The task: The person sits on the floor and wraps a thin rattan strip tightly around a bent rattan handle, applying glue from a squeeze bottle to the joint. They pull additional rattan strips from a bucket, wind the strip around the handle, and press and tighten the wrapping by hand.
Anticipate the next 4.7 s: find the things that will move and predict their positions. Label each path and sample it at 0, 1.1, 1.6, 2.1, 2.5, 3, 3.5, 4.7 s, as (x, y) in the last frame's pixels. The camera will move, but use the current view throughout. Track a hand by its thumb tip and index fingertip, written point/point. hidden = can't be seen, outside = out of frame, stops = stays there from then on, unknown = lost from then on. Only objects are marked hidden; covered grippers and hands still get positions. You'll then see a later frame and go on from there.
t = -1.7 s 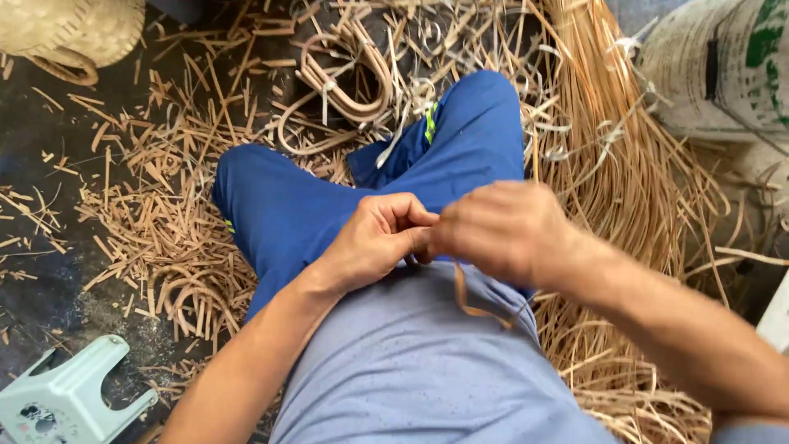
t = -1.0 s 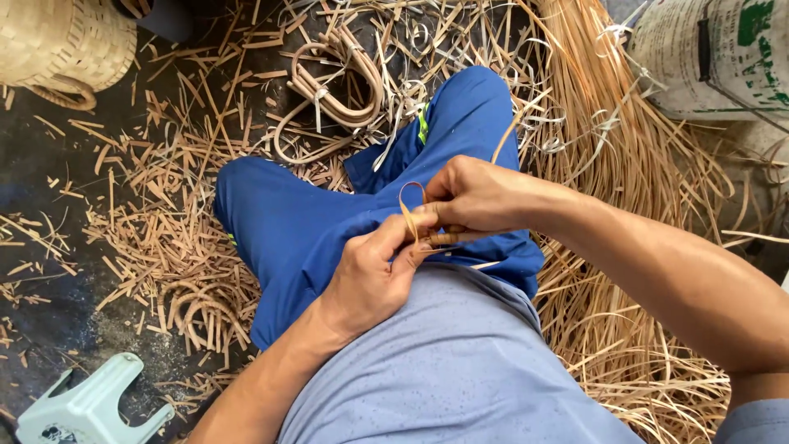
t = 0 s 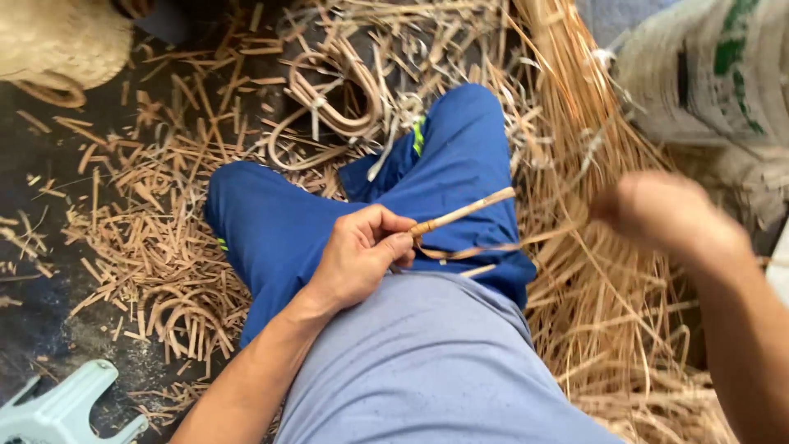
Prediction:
bent U-shaped rattan handle: (422, 228) (399, 185) (412, 207) (407, 221) (419, 233) (409, 208) (394, 203) (389, 181)
thin rattan wrapping strip: (518, 243) (457, 218) (432, 260) (456, 299) (467, 222) (389, 172) (443, 185) (410, 217)
left hand: (408, 236)/(414, 231) (386, 207)/(382, 201) (401, 221)/(404, 212) (407, 241)/(410, 237) (407, 242)/(398, 233) (392, 218)/(397, 208) (379, 209)/(383, 197) (380, 190)/(383, 183)
right hand: (607, 202)/(603, 203) (513, 217)/(518, 209) (489, 244)/(476, 221) (424, 257)/(411, 242) (404, 210)/(413, 210) (417, 184)/(427, 180) (470, 178)/(476, 133) (427, 233)/(425, 224)

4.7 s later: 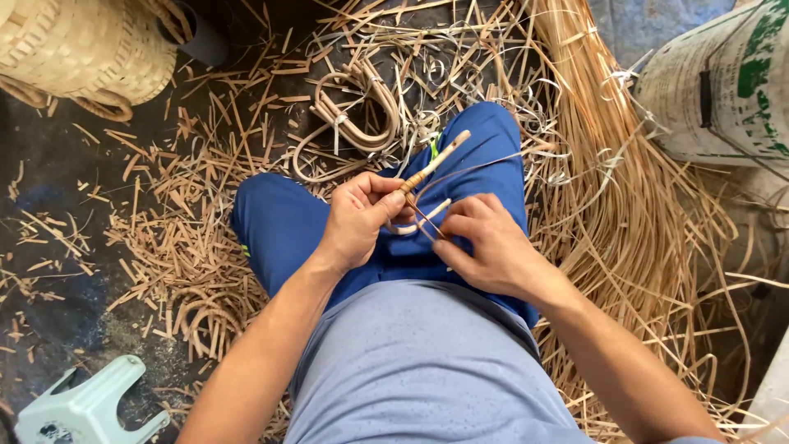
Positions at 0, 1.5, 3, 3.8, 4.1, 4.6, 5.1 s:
bent U-shaped rattan handle: (409, 186) (428, 184) (427, 214) (443, 234) (432, 214) (417, 197) (415, 191)
thin rattan wrapping strip: (428, 222) (520, 216) (419, 230) (494, 254) (454, 183) (467, 179) (422, 232)
left hand: (400, 195)/(404, 188) (414, 197)/(416, 190) (415, 220)/(421, 213) (430, 237)/(437, 222) (418, 222)/(421, 209) (401, 206)/(406, 197) (402, 200)/(407, 193)

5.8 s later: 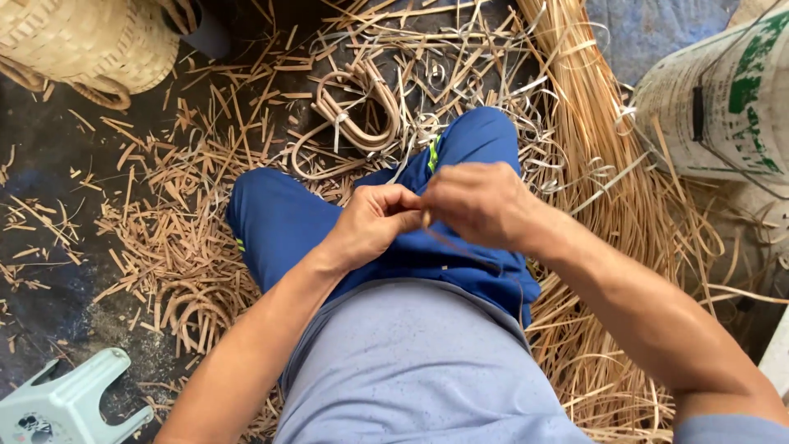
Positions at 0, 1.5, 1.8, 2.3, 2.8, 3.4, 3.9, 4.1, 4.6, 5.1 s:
bent U-shaped rattan handle: (422, 210) (404, 186) (424, 184) (431, 185) (429, 184) (431, 186) (468, 212) (471, 234) (479, 240) (458, 229)
thin rattan wrapping strip: (444, 239) (464, 230) (444, 239) (446, 209) (453, 223) (444, 216) (460, 232) (468, 248) (466, 250) (450, 248)
left hand: (425, 219)/(427, 216) (394, 196)/(398, 189) (407, 195)/(415, 186) (418, 195)/(425, 184) (417, 192)/(422, 185) (420, 192)/(425, 187) (451, 240)/(467, 226) (451, 264)/(475, 244) (455, 259)/(463, 242) (443, 254)/(446, 235)
right hand: (432, 215)/(429, 205) (503, 226)/(501, 226) (445, 254)/(445, 218) (464, 226)/(463, 221) (462, 241)/(468, 224) (441, 233)/(452, 211) (462, 246)/(468, 243) (468, 270)/(477, 270) (466, 269)/(471, 259) (461, 260)/(453, 250)

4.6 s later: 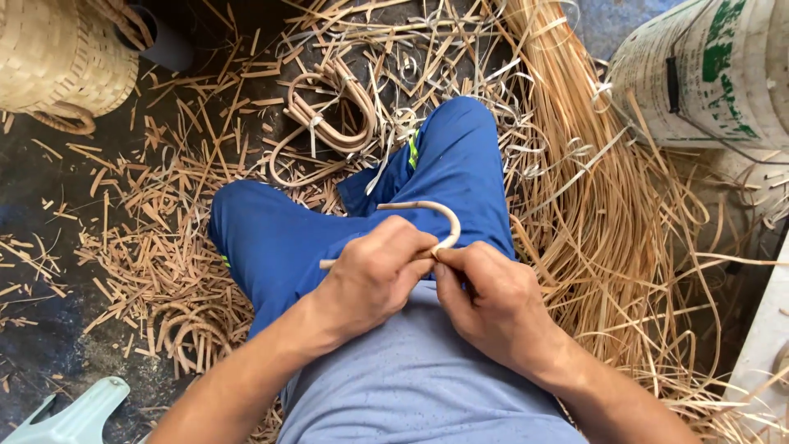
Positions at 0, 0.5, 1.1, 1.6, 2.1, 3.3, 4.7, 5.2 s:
bent U-shaped rattan handle: (449, 241) (427, 231) (411, 176) (409, 180) (375, 176) (440, 233) (418, 165) (431, 217)
thin rattan wrapping strip: (436, 252) (422, 250) (407, 211) (409, 253) (410, 216) (416, 184) (396, 201) (415, 173)
left hand: (427, 262)/(433, 244) (413, 258)/(414, 239) (376, 208)/(377, 195) (377, 209)/(376, 192) (352, 208)/(353, 192) (410, 239)/(415, 232) (369, 189)/(381, 166) (401, 231)/(408, 214)
right hand: (438, 271)/(441, 260) (434, 261)/(426, 252) (436, 248)/(439, 225) (459, 304)/(454, 294) (466, 254)/(461, 251) (415, 144)/(410, 144) (407, 240)/(395, 243) (419, 161)/(416, 160)

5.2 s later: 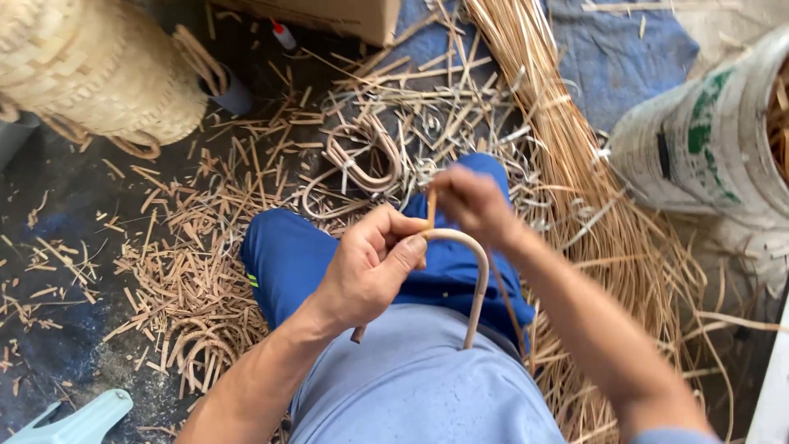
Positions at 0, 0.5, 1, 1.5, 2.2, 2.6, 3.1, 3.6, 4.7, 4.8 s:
bent U-shaped rattan handle: (446, 234) (438, 226) (436, 196) (458, 212) (469, 246) (447, 229) (424, 217) (418, 232) stops
thin rattan wrapping strip: (432, 207) (433, 254) (434, 236) (441, 243) (449, 248) (445, 230) (411, 246) (421, 245) (403, 253) (406, 247)
left hand: (420, 242)/(426, 232) (409, 233)/(414, 225) (406, 216)/(411, 201) (416, 219)/(427, 208) (438, 249)/(449, 239) (428, 236)/(437, 225) (390, 230)/(395, 219) (383, 242)/(390, 234) (370, 246)/(377, 232) (377, 248)/(386, 236)
right hand: (436, 197)/(434, 196) (453, 296)/(449, 280) (450, 273)/(452, 280) (459, 272)/(450, 274) (460, 255)/(455, 255) (470, 256)/(461, 244) (426, 277)/(422, 280) (441, 258)/(433, 254) (422, 267)/(419, 262) (423, 243)/(420, 240)

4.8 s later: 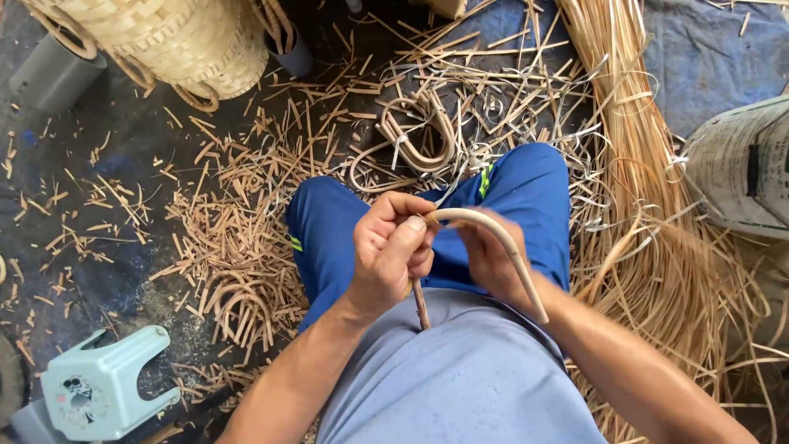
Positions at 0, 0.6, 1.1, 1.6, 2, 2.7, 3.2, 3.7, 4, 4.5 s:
bent U-shaped rattan handle: (456, 213) (466, 217) (481, 227) (478, 221) (487, 251) (499, 203) (492, 202) (474, 200) (470, 204) (484, 215)
thin rattan wrapping strip: (444, 226) (456, 228) (475, 262) (470, 240) (478, 267) (489, 221) (484, 223) (462, 222) (470, 221) (476, 194)
left hand: (416, 223)/(426, 211) (440, 232)/(458, 219) (458, 258)/(459, 240) (461, 239)/(465, 227) (474, 271)/(470, 258) (468, 203)/(479, 196) (467, 198)/(479, 193) (442, 197)/(453, 193) (441, 201)/(454, 199) (468, 218)/(467, 217)
right hand: (462, 224)/(459, 220) (474, 271)/(470, 245) (489, 274)/(469, 257) (479, 252)/(469, 248) (493, 276)/(483, 275) (509, 244)/(492, 257) (501, 250)/(484, 261) (476, 250)/(469, 248) (489, 237)/(480, 239) (481, 186)/(486, 176)

